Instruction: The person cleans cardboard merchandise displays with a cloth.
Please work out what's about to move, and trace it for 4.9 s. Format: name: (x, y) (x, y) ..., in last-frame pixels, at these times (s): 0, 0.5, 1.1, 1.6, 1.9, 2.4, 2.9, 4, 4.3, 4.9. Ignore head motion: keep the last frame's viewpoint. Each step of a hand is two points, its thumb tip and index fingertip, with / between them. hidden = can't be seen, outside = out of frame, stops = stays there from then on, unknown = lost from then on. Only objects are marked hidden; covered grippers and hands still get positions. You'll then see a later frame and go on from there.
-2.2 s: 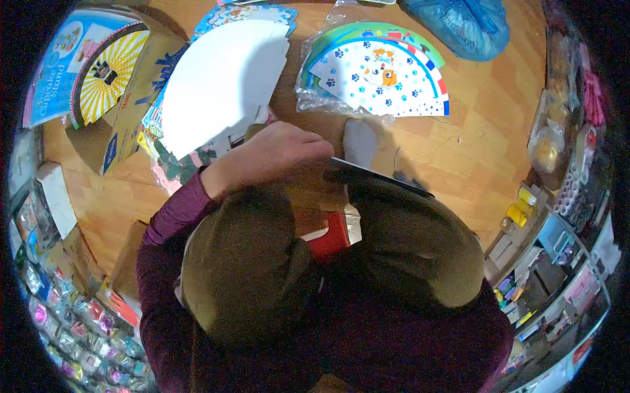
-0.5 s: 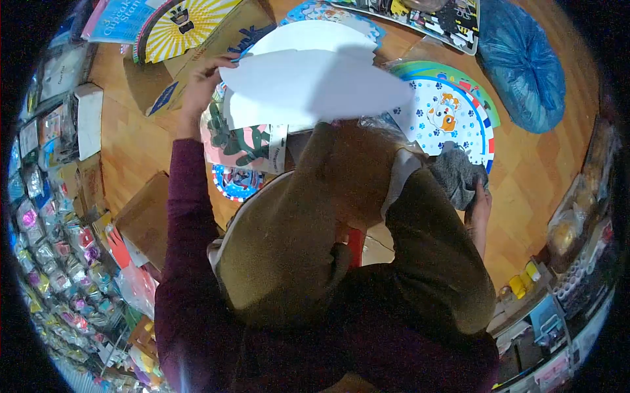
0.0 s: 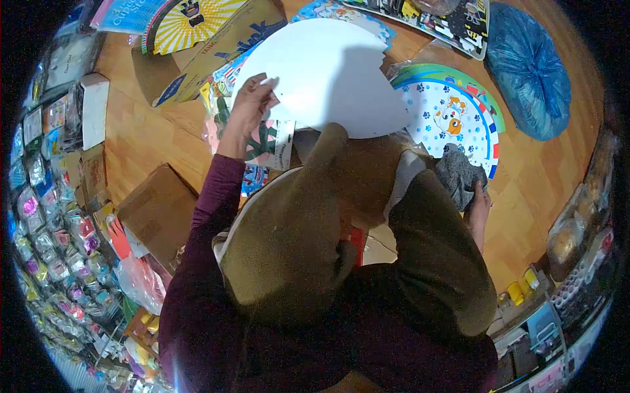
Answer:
gray cleaning cloth: (459, 175) (457, 173) (459, 172) (459, 171) (483, 139) (451, 104) (522, 147) (475, 100) (508, 136) (491, 176)
puppy and paw-print cardboard sheet: (323, 79) (273, 61) (317, 72) (317, 72) (317, 72) (317, 72) (317, 72) (317, 72) (317, 72) hidden
puppy and paw-print cardboard sheet: (448, 120) (448, 120) (448, 120) (450, 122) (446, 114) (430, 120) (474, 101) (433, 112) (454, 83) (290, 88)
left hand: (271, 80)/(269, 75) outside (405, 92)/(406, 70) (404, 101)/(404, 85) (402, 110)/(398, 105) (392, 116)/(393, 111) (434, 107)/(438, 101) (393, 125)/(400, 125) (390, 67)/(397, 63) (233, 102)/(233, 103)
right hand: (480, 181)/(472, 178) (476, 179)/(468, 176) (481, 175)/(473, 174) (479, 172)/(472, 169) (470, 146)/(479, 131) (435, 125)/(444, 105) (534, 168)/(534, 156) (462, 111)/(470, 95) (511, 146)/(514, 141) (501, 187)/(502, 181)

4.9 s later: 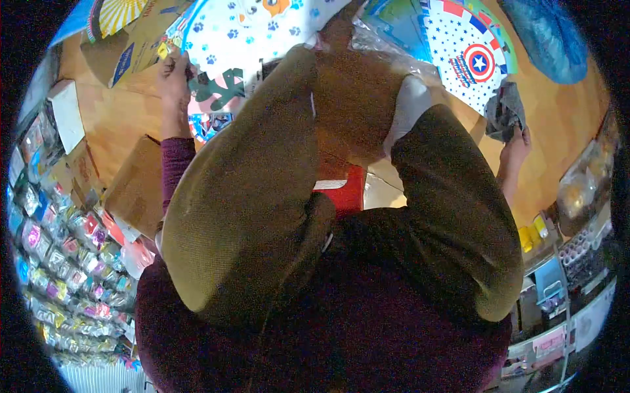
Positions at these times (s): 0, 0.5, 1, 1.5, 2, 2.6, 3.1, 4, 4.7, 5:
gray cleaning cloth: (505, 111) (501, 106) (508, 95) (473, 43) (471, 43) (467, 44) (466, 42) (469, 43) (506, 54) (506, 54)
puppy and paw-print cardboard sheet: (254, 22) (247, 21) (237, 11) (253, 8) stops
Captain America cardboard sheet: (470, 61) (470, 61) (470, 61) (438, 44) (435, 43) (439, 45) (441, 45) (465, 56) (520, 77) (520, 77)
left hand: (185, 53)/(186, 54) (184, 59)/(185, 60) outside (402, 9)/(395, 2) (391, 30)/(379, 11) (392, 28)/(380, 11) (394, 28)/(381, 18) (396, 25)/(395, 13) (436, 36)/(444, 21) (525, 152)/(547, 138)
right hand: (516, 124)/(517, 119) (510, 117)/(511, 111) (520, 103)/(520, 98) (430, 68)/(446, 36) (434, 63)/(445, 36) (438, 63)/(443, 39) (438, 61)/(445, 41) (453, 60)/(461, 40) (536, 24)/(548, 21) unknown

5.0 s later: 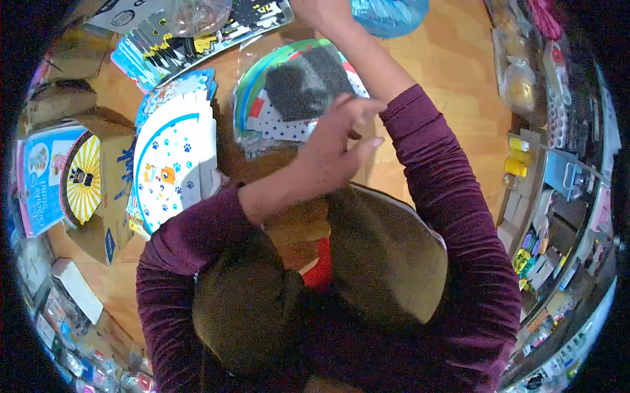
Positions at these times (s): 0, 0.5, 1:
left hand: (374, 144)/(380, 113) (377, 132)/(372, 119) (385, 161)/(379, 155)
right hand: outside (276, 2)/outside (276, 21)/(282, 10)

